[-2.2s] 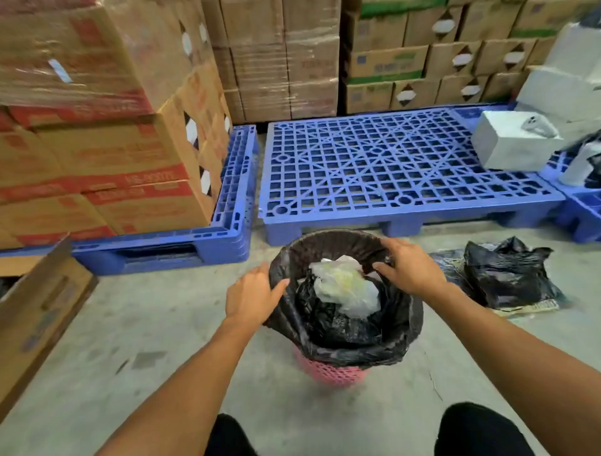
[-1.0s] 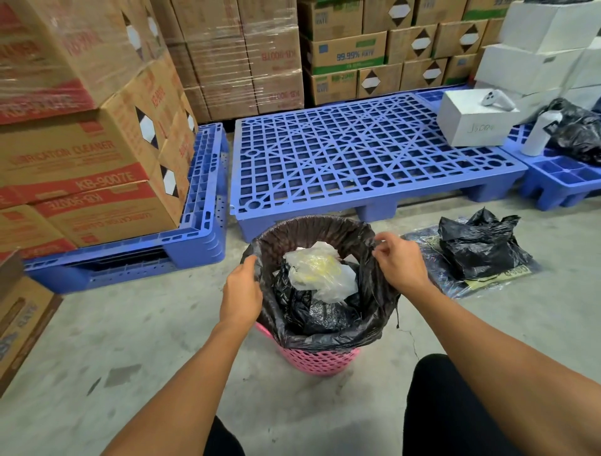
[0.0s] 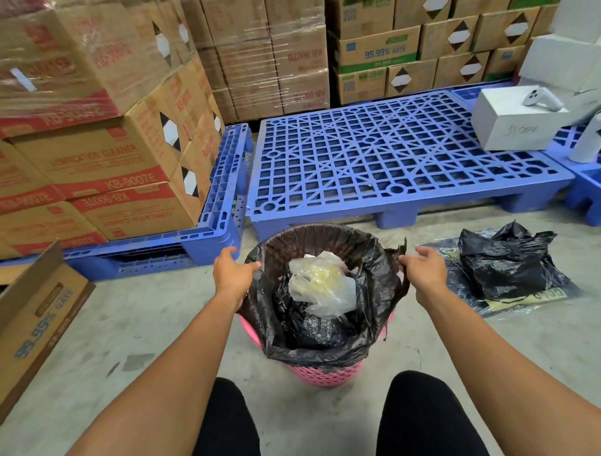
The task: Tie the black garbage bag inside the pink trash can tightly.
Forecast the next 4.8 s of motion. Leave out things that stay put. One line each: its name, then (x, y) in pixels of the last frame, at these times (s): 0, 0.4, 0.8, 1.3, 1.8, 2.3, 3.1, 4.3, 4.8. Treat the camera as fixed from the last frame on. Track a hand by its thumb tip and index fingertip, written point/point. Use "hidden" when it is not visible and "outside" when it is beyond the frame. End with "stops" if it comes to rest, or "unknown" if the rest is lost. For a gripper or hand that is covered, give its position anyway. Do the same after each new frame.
filled black garbage bag: (324, 296) (312, 296) (301, 295) (297, 290) (285, 294) (285, 294) (282, 296) (291, 301) (295, 303)
left hand: (260, 261)/(233, 247) (261, 253)/(246, 235) (240, 251)/(231, 231) (268, 232)/(268, 213) (295, 213)/(300, 207) (303, 218)/(303, 215) (286, 215)/(284, 203) (290, 260)/(294, 214) (294, 257)/(301, 219)
right hand: (398, 261)/(410, 252) (341, 217)/(346, 207) (309, 228)/(312, 217) (324, 222)/(323, 210) (296, 226)/(295, 206) (294, 230)/(294, 198) (284, 246)/(292, 229) (295, 226)/(299, 235) (298, 242)/(303, 249)

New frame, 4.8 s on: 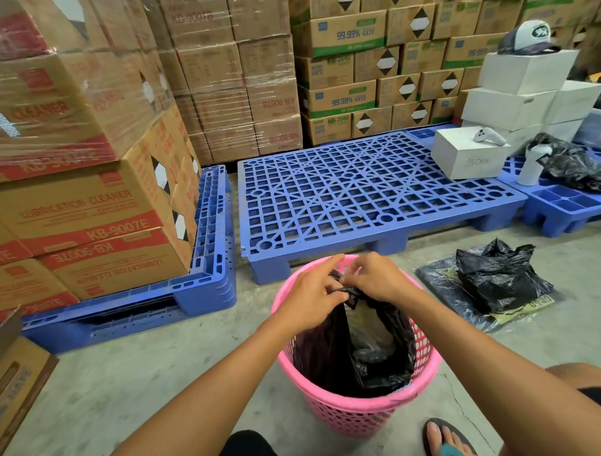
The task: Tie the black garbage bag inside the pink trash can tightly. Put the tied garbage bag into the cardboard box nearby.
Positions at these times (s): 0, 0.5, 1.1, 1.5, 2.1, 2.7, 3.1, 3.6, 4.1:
filled black garbage bag: (353, 341) (351, 343) (352, 342) (350, 342) (349, 344) (346, 337) (350, 297) (201, 17) hidden
left hand: (347, 291)/(346, 252) (336, 292)/(336, 273) (284, 327)/(287, 291) (302, 311)/(306, 275) (344, 293)/(335, 257) (300, 261)/(282, 244) (288, 240)/(261, 226) (57, 106)/(8, 92) unknown
right hand: (342, 276)/(348, 282) (341, 301)/(356, 295) (416, 299)/(418, 294) (382, 275)/(389, 265) (347, 304)/(340, 272) (333, 287)/(327, 269) (317, 205)/(322, 181) (162, 39)/(176, 29) unknown

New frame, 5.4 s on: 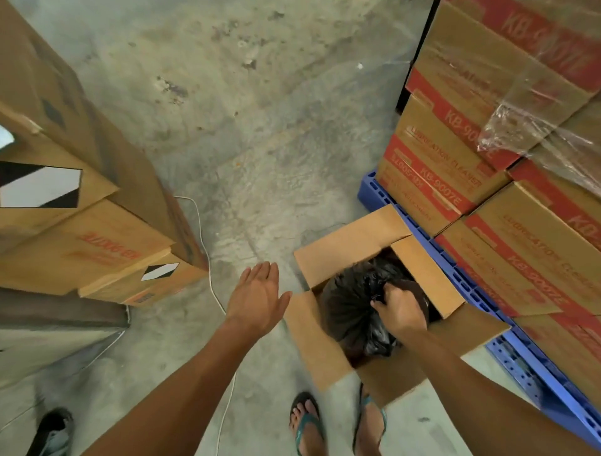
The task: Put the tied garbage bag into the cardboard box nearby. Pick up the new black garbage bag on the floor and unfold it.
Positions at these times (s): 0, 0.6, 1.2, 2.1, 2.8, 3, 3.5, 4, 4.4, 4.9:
filled black garbage bag: (364, 306) (361, 304) (367, 293) stops
left hand: (290, 286)/(272, 257) (304, 273)/(287, 243) outside unknown
right hand: (373, 299)/(379, 299) (371, 296)/(375, 276) unknown

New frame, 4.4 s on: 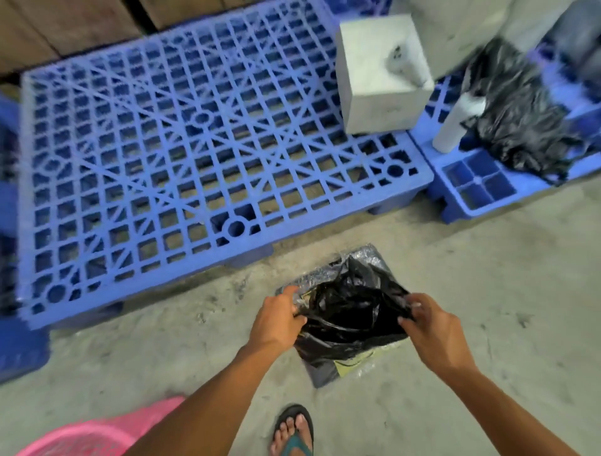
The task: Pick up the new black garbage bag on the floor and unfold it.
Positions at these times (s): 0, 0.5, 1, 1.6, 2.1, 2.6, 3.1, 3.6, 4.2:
empty black garbage bag: (351, 312) hidden hidden hidden hidden hidden outside outside outside

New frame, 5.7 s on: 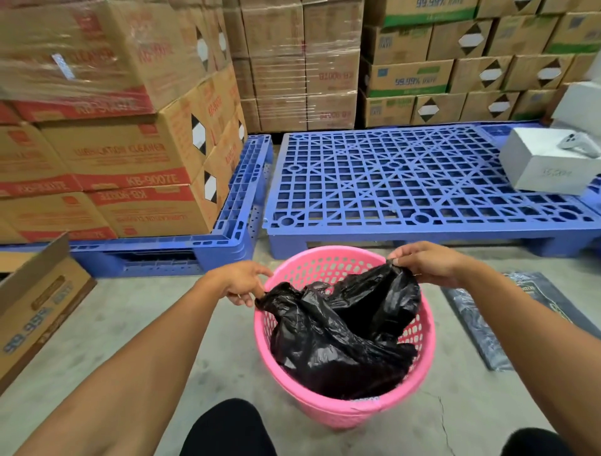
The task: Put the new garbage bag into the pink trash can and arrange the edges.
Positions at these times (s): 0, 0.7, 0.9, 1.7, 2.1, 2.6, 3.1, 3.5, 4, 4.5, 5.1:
empty black garbage bag: (340, 331) (342, 315) (341, 312) (343, 310) (344, 311) (334, 318) (339, 310) (341, 318) (344, 314) (348, 324) (347, 333)
left hand: (258, 294)/(269, 273) (270, 253)/(266, 244) (270, 262)/(273, 259) (269, 225)/(263, 212) (303, 266)/(313, 256) (282, 280)/(280, 267) (255, 303)/(251, 306) (245, 300)/(251, 293) (329, 347)/(334, 309) (309, 408)/(325, 377) (264, 382)/(272, 391)
right hand: (392, 266)/(391, 270) (394, 248)/(401, 253) (401, 256)/(404, 259) (389, 249)/(394, 250) (394, 259)/(402, 271) (368, 286)/(340, 279) (439, 298)/(432, 297) (458, 335)/(442, 327) (389, 341)/(389, 324) (418, 400)/(417, 397) (424, 405)/(413, 406)

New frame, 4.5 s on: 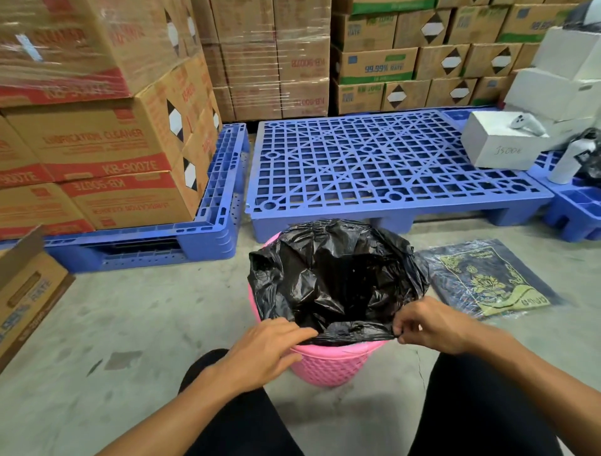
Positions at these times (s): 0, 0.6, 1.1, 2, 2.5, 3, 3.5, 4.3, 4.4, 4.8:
empty black garbage bag: (336, 282) (335, 291) (335, 292) (334, 304) (332, 294) (327, 288) (329, 281) stops
left hand: (306, 354)/(318, 327) (264, 340)/(272, 345) (318, 299)/(311, 275) (276, 252)/(277, 237) (285, 253)/(289, 236) (290, 249)/(292, 226) (297, 244)/(303, 225) (294, 242)/(292, 222) (292, 240)/(292, 222) (291, 229)/(289, 226)
right hand: (399, 339)/(398, 337) (404, 344)/(395, 347) (373, 266)/(369, 249) (364, 240)/(369, 230) (342, 224)/(340, 223) (333, 225)/(337, 225) (328, 229)/(324, 214) (346, 229)/(342, 221) (345, 230)/(341, 223) (337, 214)/(340, 222)

